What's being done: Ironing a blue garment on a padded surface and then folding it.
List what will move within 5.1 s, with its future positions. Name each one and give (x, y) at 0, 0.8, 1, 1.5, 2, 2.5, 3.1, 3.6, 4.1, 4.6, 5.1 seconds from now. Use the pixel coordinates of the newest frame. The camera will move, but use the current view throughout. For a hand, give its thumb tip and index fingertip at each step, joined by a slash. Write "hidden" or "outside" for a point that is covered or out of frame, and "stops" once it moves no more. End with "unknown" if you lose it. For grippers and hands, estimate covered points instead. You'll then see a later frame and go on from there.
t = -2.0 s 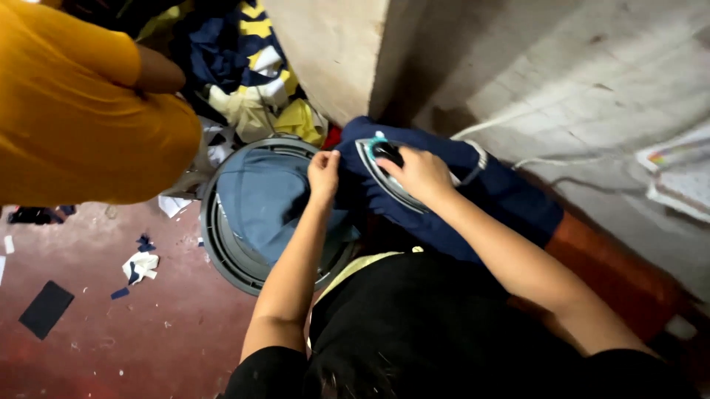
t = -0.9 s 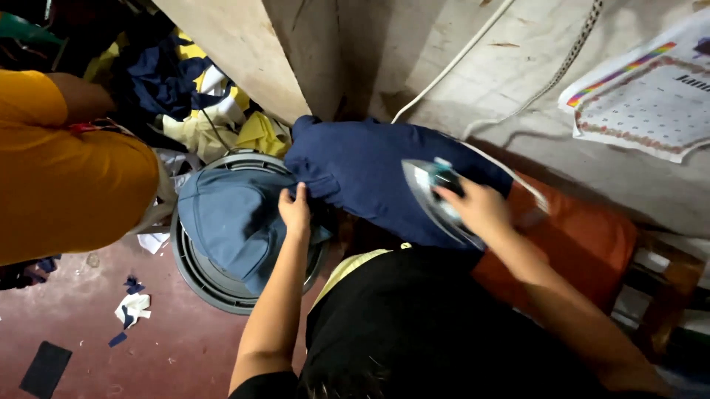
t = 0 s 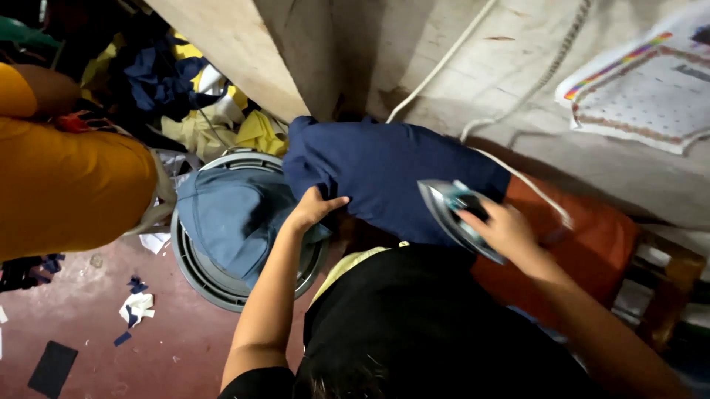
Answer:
silver and teal clothes iron: (461, 218) (446, 189) (503, 207) (509, 198) (677, 310) (666, 301) (666, 301) (666, 301) (666, 301) (671, 284) (656, 305)
left hand: (345, 198)/(335, 197) (342, 177)/(329, 191) (343, 180)/(330, 193) (338, 180)/(325, 193) (349, 198)/(328, 187) (346, 194)/(314, 189) (348, 154)/(343, 149) (360, 161)/(347, 161) (347, 163)/(329, 172) (340, 167)/(326, 172) (339, 166)/(325, 159)
right hand: (458, 217)/(475, 212) (443, 175)/(457, 187) (507, 185)/(514, 198) (514, 172)/(523, 187) (675, 270)/(686, 305) (658, 270)/(688, 280) (479, 219)/(483, 221) (471, 219)/(480, 217) (433, 213)/(451, 184) (632, 265)/(687, 276) (667, 271)/(708, 268)

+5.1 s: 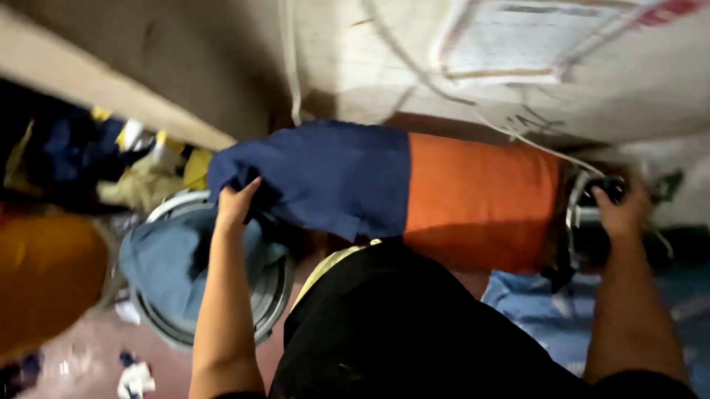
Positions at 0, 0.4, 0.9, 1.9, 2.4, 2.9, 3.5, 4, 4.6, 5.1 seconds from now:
silver and teal clothes iron: (595, 222) (593, 219) (603, 221) (322, 191) (298, 186) (287, 182) (350, 190) (314, 171) (366, 135) (368, 166)
navy blue garment: (319, 180) (315, 174) (318, 182) (318, 177) (321, 174) (320, 175) (304, 177) (311, 177) stops
left hand: (259, 180)/(248, 177) (258, 178)/(240, 189) (258, 176)/(242, 170) (248, 172)/(249, 180) (245, 179)/(248, 185) (232, 184)/(234, 187) (257, 172)/(249, 180) (257, 172)/(247, 179) stops
right hand: (594, 188)/(628, 174) (593, 187)/(614, 173) (602, 189)/(610, 211) (310, 197)/(334, 184) (282, 181)/(308, 173) (278, 172)/(299, 165) (345, 185)/(363, 175) (307, 165)/(330, 162) (352, 110)/(375, 120) (362, 149)/(386, 155)

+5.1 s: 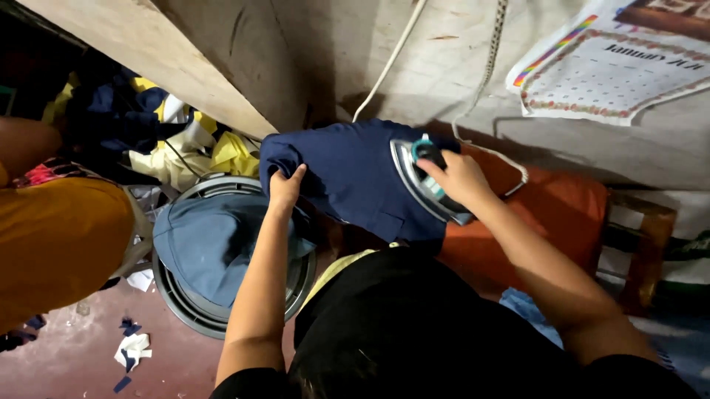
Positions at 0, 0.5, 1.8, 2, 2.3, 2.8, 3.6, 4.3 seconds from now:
silver and teal clothes iron: (428, 181) (415, 168) (421, 181) (336, 167) (334, 156) (437, 164) (411, 207) (666, 275)
navy blue garment: (357, 180) (353, 179) (357, 177) (364, 189) (364, 185) (362, 180) (351, 175) (323, 180)
left hand: (303, 163)/(292, 168) (302, 164)/(293, 168) (298, 160)/(294, 168) (287, 168)/(286, 174) (292, 176)/(291, 182) (292, 168)/(293, 174) (284, 166)/(270, 174) (214, 186)/(199, 182)
right hand: (424, 162)/(444, 171) (405, 147)/(424, 156) (412, 170)/(430, 173) (313, 158)/(337, 155) (322, 143)/(346, 142) (431, 137)/(444, 146) (394, 203)/(414, 200) (656, 234)/(678, 254)

